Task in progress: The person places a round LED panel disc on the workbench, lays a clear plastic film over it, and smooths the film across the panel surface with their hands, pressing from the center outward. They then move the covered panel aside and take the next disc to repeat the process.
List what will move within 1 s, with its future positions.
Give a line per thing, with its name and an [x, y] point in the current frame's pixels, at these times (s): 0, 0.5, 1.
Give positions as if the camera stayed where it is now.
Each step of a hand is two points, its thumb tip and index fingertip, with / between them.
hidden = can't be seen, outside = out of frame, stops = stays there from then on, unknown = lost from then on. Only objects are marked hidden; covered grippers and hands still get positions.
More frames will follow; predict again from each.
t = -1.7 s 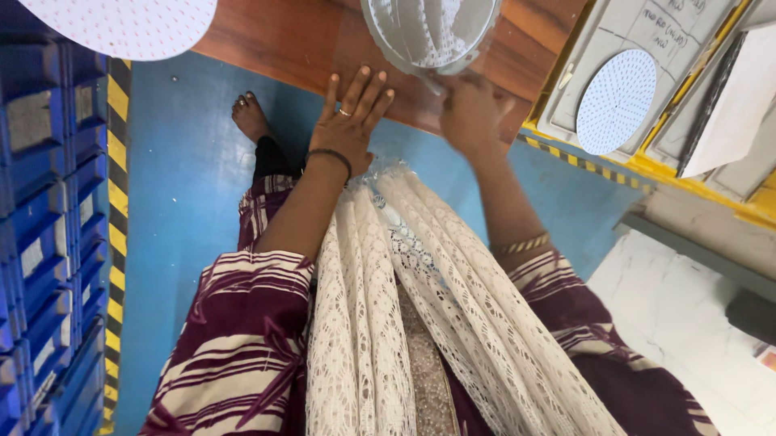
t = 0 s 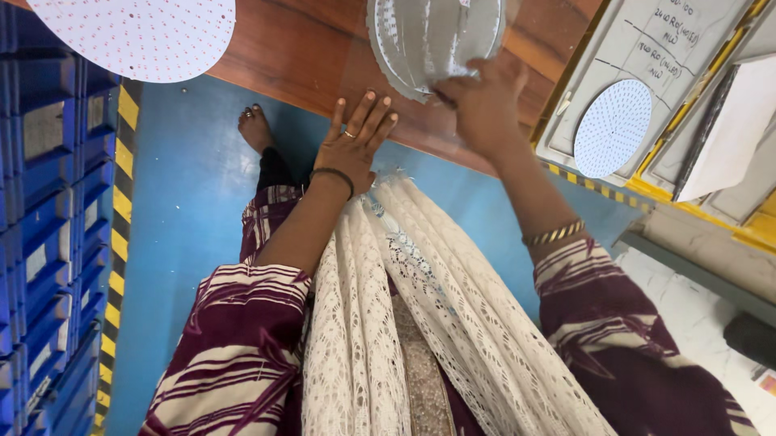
small grey scraper: [441, 94] [465, 63] [489, 31]

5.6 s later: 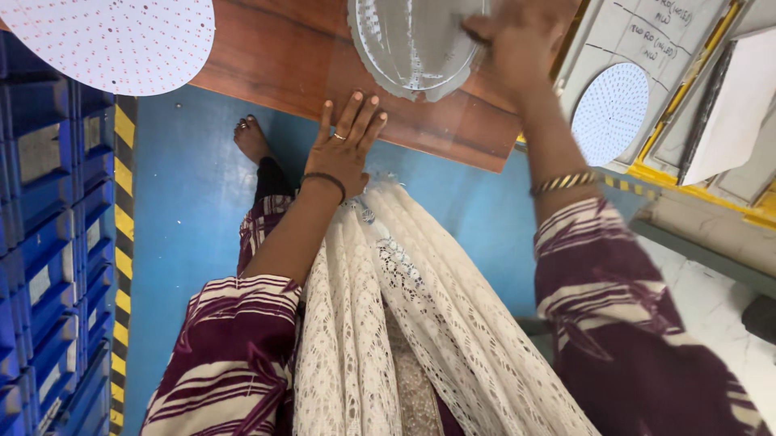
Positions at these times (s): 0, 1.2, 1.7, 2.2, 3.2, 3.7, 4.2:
small grey scraper: [475, 34] [456, 71] outside hidden hidden [431, 100] hidden
right hand: [487, 42]/[467, 22] [471, 85]/[447, 67] outside outside unknown

